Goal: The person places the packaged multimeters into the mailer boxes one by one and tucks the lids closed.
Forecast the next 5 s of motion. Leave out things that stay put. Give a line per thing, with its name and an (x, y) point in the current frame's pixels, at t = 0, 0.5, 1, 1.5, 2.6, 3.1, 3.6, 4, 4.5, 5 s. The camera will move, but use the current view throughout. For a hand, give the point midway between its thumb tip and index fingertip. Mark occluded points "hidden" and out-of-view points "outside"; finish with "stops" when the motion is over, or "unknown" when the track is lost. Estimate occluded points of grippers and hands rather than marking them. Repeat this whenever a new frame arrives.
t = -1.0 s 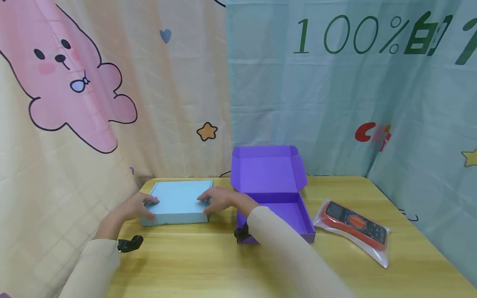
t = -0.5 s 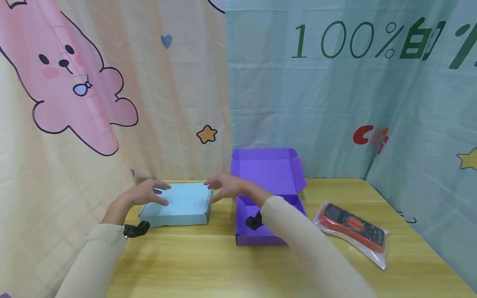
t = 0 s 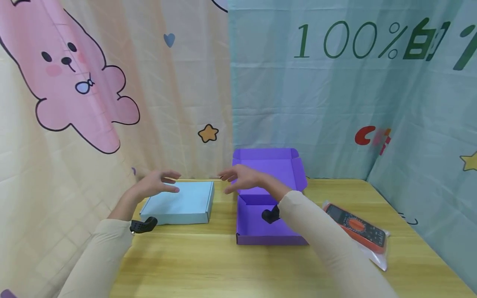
bagged red multimeter: (356, 228) (356, 228) (356, 228) (356, 228) (356, 228) (356, 228) (357, 230) (357, 229) (357, 220) (344, 210)
left hand: (177, 183) (190, 179) (206, 178) (222, 185) (237, 215) (238, 220) stops
right hand: (218, 185) (234, 181) (252, 178) (272, 176) (324, 194) (346, 217) (350, 225) (349, 226) (349, 215) (334, 205)

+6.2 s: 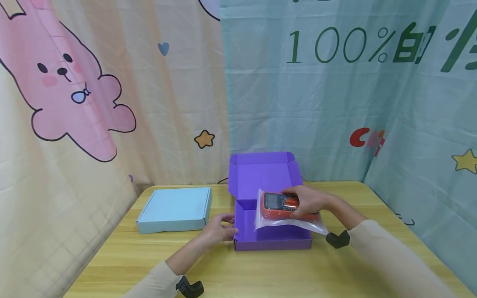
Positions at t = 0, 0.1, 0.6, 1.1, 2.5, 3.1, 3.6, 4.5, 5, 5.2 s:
bagged red multimeter: (289, 209) (285, 209) (275, 212) (272, 219) (268, 221) stops
left hand: (235, 226) (235, 226) (235, 225) (235, 225) (233, 213) (233, 192) (225, 176) (233, 179) stops
right hand: (285, 206) (281, 207) (270, 211) (266, 216) (266, 210) (274, 191) (291, 172) (295, 174) (290, 177) (291, 177)

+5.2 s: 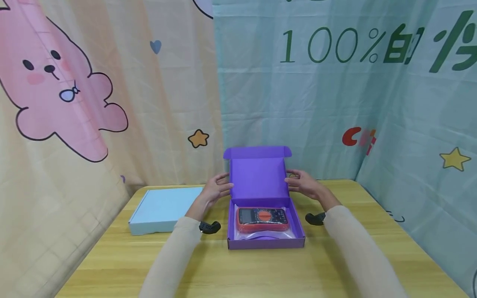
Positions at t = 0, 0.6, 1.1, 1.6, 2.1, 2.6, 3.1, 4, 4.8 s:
purple mailer box: (262, 204) (263, 204) (262, 204) (263, 204) (264, 205) (264, 208) (265, 214) (265, 219) (265, 222)
left hand: (228, 180) (231, 184) (232, 185) (232, 187) (232, 191) (232, 197) (233, 200) (224, 197) (228, 209)
right hand: (285, 176) (287, 178) (288, 179) (288, 182) (289, 186) (288, 191) (291, 201) (304, 192) (299, 211)

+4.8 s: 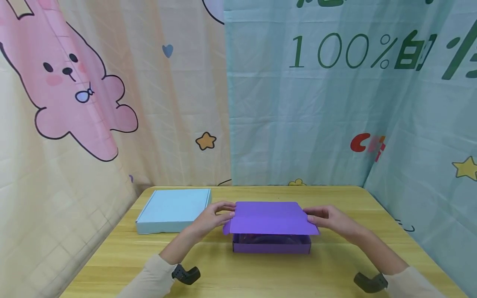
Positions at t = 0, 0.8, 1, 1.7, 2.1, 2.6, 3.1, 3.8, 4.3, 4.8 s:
left hand: (234, 211) (236, 226) (237, 229) (238, 232) (238, 232) (234, 234) (227, 250) (232, 254) stops
right hand: (305, 216) (302, 229) (302, 232) (288, 236) (269, 241) (270, 245) stops

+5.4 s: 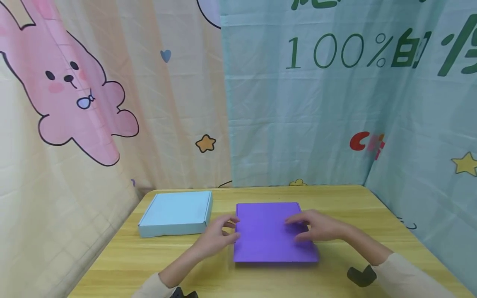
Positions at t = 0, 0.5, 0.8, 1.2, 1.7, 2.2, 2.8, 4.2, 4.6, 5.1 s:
left hand: (239, 230) (257, 239) (257, 242) (257, 241) (257, 242) (256, 241) (256, 241) (236, 237) (236, 242) (236, 244)
right hand: (289, 233) (303, 231) (309, 241) (311, 250) (312, 251) (309, 252) (311, 253) (302, 241) stops

